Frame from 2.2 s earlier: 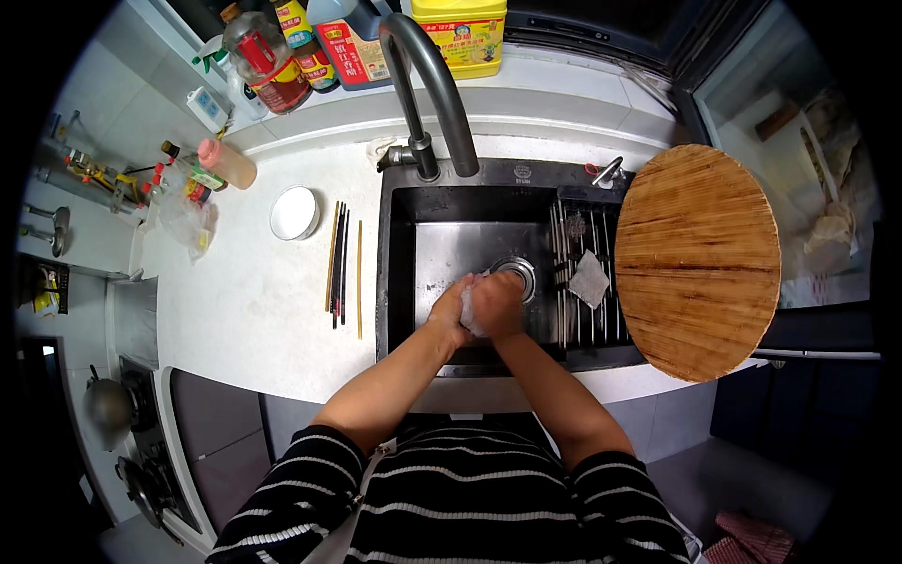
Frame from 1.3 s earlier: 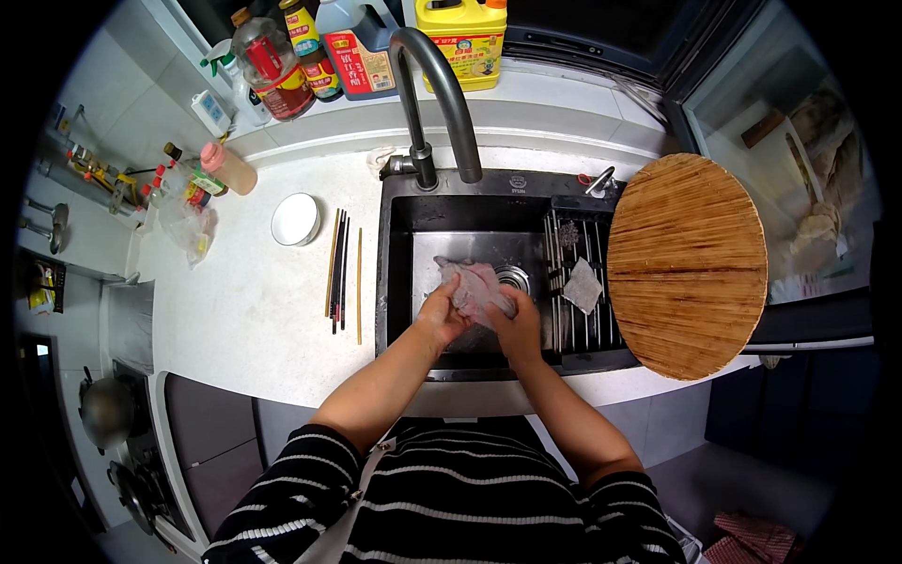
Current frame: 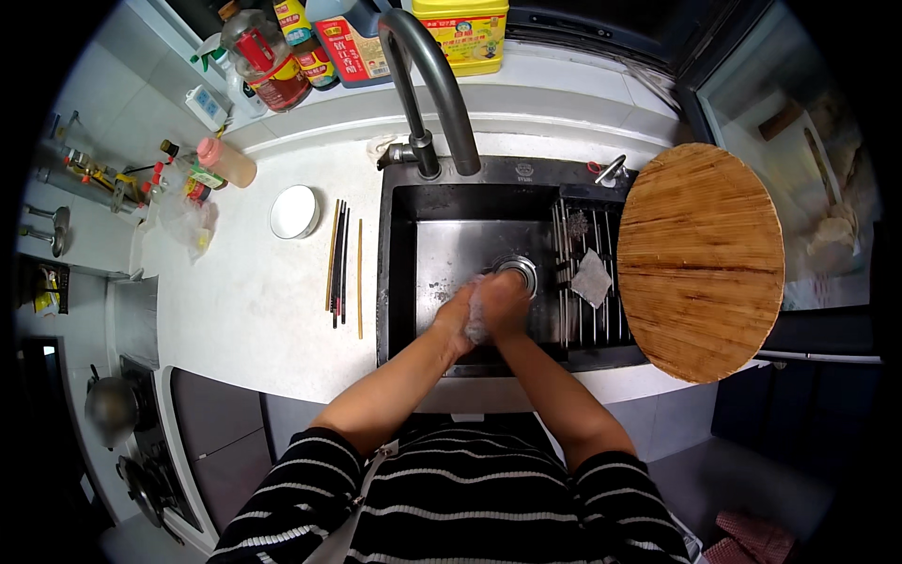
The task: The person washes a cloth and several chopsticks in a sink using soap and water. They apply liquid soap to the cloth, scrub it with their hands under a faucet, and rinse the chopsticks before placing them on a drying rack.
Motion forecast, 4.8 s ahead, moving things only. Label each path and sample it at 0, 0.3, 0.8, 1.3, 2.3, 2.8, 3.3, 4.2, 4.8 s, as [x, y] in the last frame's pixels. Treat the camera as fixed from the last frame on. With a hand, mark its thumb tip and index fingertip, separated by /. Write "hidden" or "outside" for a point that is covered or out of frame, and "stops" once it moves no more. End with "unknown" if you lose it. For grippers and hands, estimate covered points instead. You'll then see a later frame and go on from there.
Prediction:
pink cloth: [476, 313] [475, 311] [466, 296] [468, 278] [473, 284] [465, 300] [479, 288] [452, 292] [483, 306]
left hand: [487, 275]/[499, 280] [474, 276]/[494, 285] [453, 268]/[464, 264] [404, 234]/[412, 222] [446, 264]/[474, 273] [465, 270]/[488, 280] [484, 297]/[479, 268] [462, 274]/[479, 282] [479, 279]/[486, 285]
right hand: [476, 292]/[483, 296] [473, 284]/[480, 287] [491, 285]/[492, 288] [541, 282]/[538, 277] [448, 314]/[458, 308] [468, 285]/[477, 288] [505, 280]/[495, 271] [455, 304]/[465, 306] [496, 264]/[491, 271]

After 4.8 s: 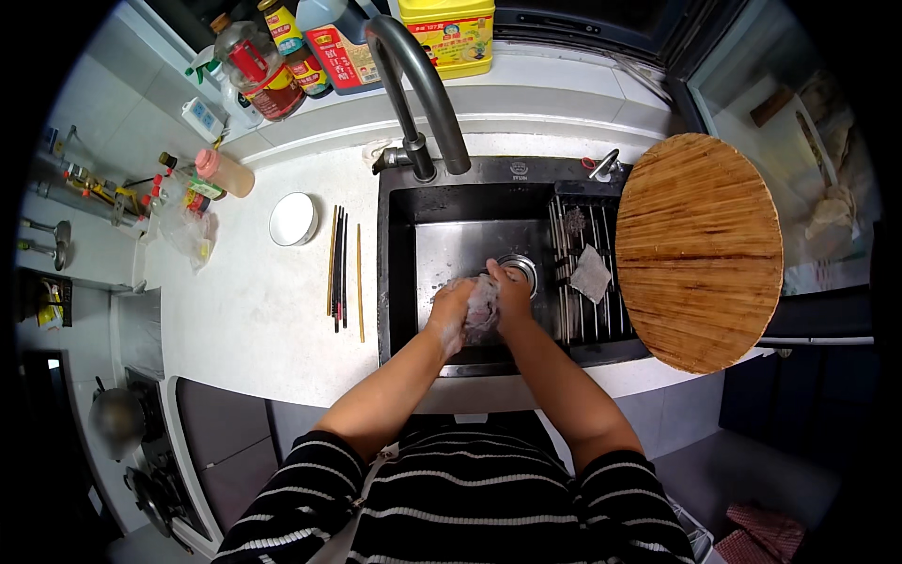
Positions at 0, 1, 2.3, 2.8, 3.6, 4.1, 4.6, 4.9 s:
pink cloth: [482, 306] [466, 299] [468, 280] [457, 279] [477, 303] [471, 276] [470, 256] [473, 257]
left hand: [477, 279]/[483, 285] [460, 267]/[475, 278] [457, 263]/[463, 255] [457, 278]/[473, 282] [484, 290]/[497, 295] [494, 301]/[495, 292] [493, 290]/[486, 285] [493, 285]/[478, 278]
right hand: [493, 264]/[489, 271] [476, 281]/[480, 286] [493, 279]/[500, 265] [446, 302]/[456, 304] [470, 279]/[468, 280] [463, 245]/[457, 234] [467, 224]/[460, 221] [468, 227]/[462, 222]

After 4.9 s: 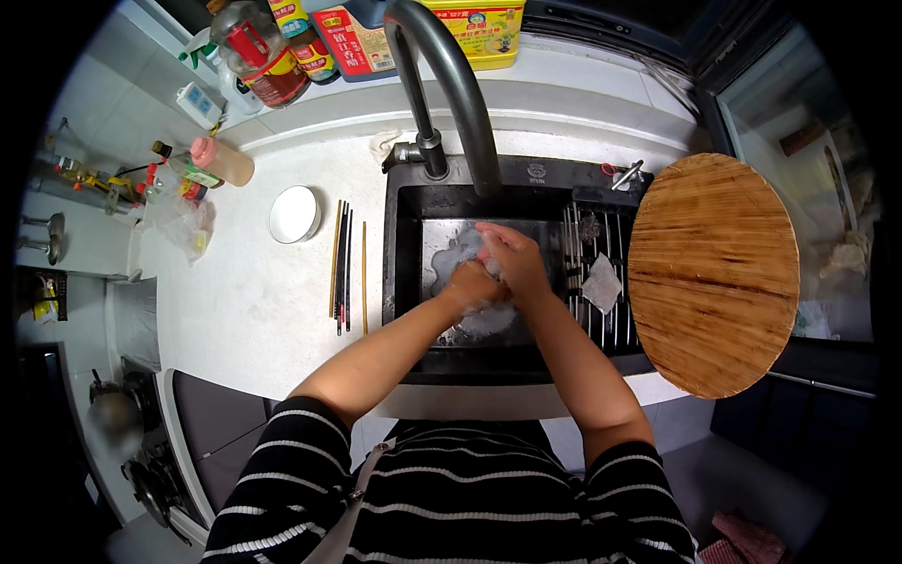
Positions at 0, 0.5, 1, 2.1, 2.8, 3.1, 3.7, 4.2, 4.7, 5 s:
pink cloth: [488, 265] [476, 265] [465, 244] [476, 270] [479, 273] [493, 272] [502, 282] [470, 289] [493, 292] [479, 281]
left hand: [507, 295]/[490, 284] [401, 168]/[388, 177] [375, 159]/[367, 168] [400, 165]/[356, 164] [470, 248]/[476, 261] [495, 261]/[491, 258] [477, 256]/[497, 260] [477, 265]/[490, 269] [479, 259]/[496, 275] [459, 253]/[475, 258]
right hand: [485, 235]/[479, 227] [477, 250]/[476, 237] [467, 228]/[467, 217] [477, 258]/[478, 249] [483, 250]/[484, 245] [495, 282]/[498, 266] [520, 276]/[520, 271] [473, 286]/[482, 285] [508, 268]/[510, 275] [497, 271]/[496, 265]

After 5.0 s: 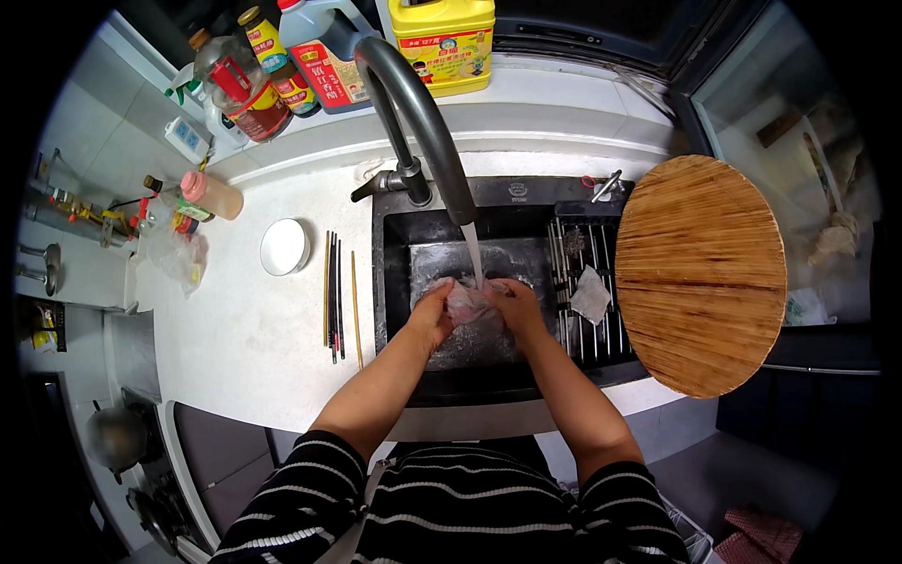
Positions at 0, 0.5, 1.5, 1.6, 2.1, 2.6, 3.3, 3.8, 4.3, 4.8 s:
pink cloth: [469, 302] [484, 306] [488, 287] [485, 285] [454, 256] [473, 290] [465, 288] [470, 286] [467, 310] [470, 302]
left hand: [448, 276]/[464, 279] [470, 295]/[482, 286] [477, 287]/[483, 253] [481, 292]/[493, 258] [453, 274]/[435, 240] [472, 269]/[491, 266] [467, 283]/[456, 267] [466, 298]/[477, 269] [449, 277]/[479, 292] [460, 278]/[488, 287]
right hand: [486, 291]/[486, 286] [481, 352]/[475, 338] [510, 309]/[521, 294] [494, 302]/[508, 275] [482, 290]/[487, 272] [491, 292]/[492, 289] [482, 285]/[484, 279] [474, 309]/[484, 276] [476, 320]/[474, 301] [467, 315]/[474, 312]

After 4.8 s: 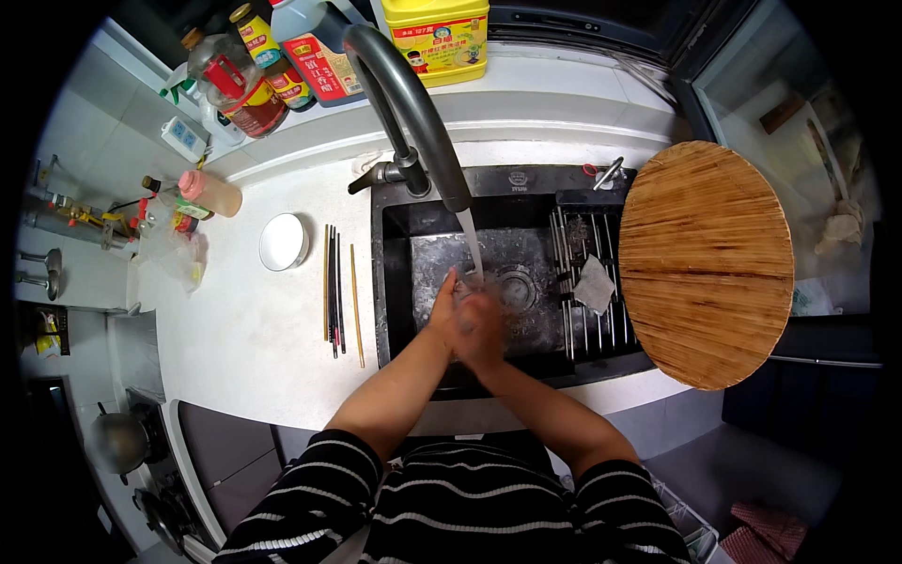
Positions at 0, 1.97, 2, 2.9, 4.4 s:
pink cloth: [469, 293] [488, 298] [486, 296] [487, 314] [469, 291]
left hand: [459, 270]/[487, 278] [470, 272]/[491, 276] [472, 270]/[493, 275] [481, 280]/[499, 288] [437, 279]/[451, 279]
right hand: [466, 307]/[473, 304] [484, 291]/[493, 292] [481, 294]/[491, 294] [492, 279]/[498, 280] [501, 268]/[495, 275]

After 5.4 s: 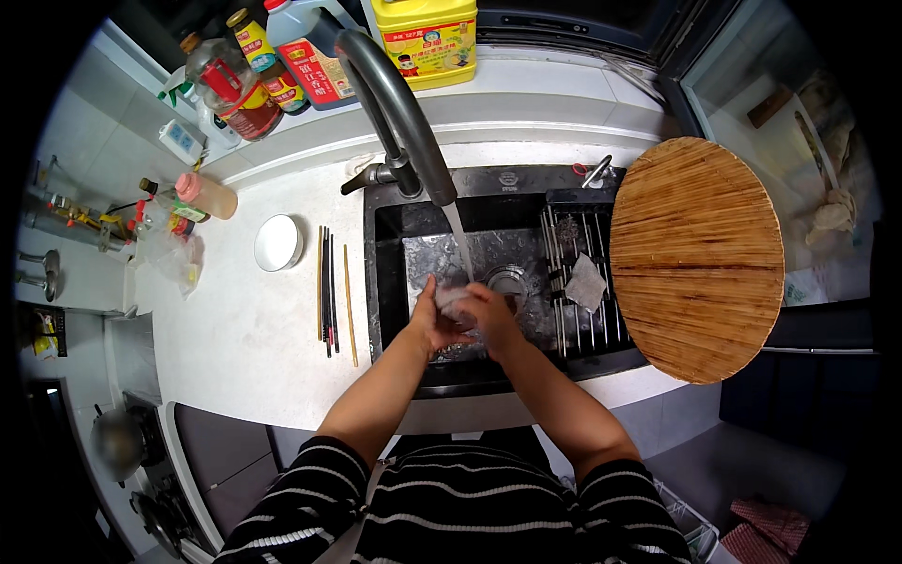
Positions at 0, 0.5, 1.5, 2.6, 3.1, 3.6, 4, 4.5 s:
pink cloth: [454, 302] [457, 294] [462, 310] [460, 304] [454, 311] [468, 303] [452, 290] [472, 306]
left hand: [435, 274]/[467, 291] [446, 276]/[466, 284] [452, 276]/[478, 286] [464, 285]/[468, 285] [440, 274]/[462, 283] [458, 280]/[479, 283] [453, 279]/[471, 283] [466, 275]/[482, 279]
right hand: [458, 306]/[452, 300] [445, 313]/[451, 308] [464, 283]/[471, 288] [470, 290]/[466, 291] [456, 321]/[459, 319] [477, 284]/[483, 286] [453, 294]/[462, 299] [480, 281]/[486, 285]

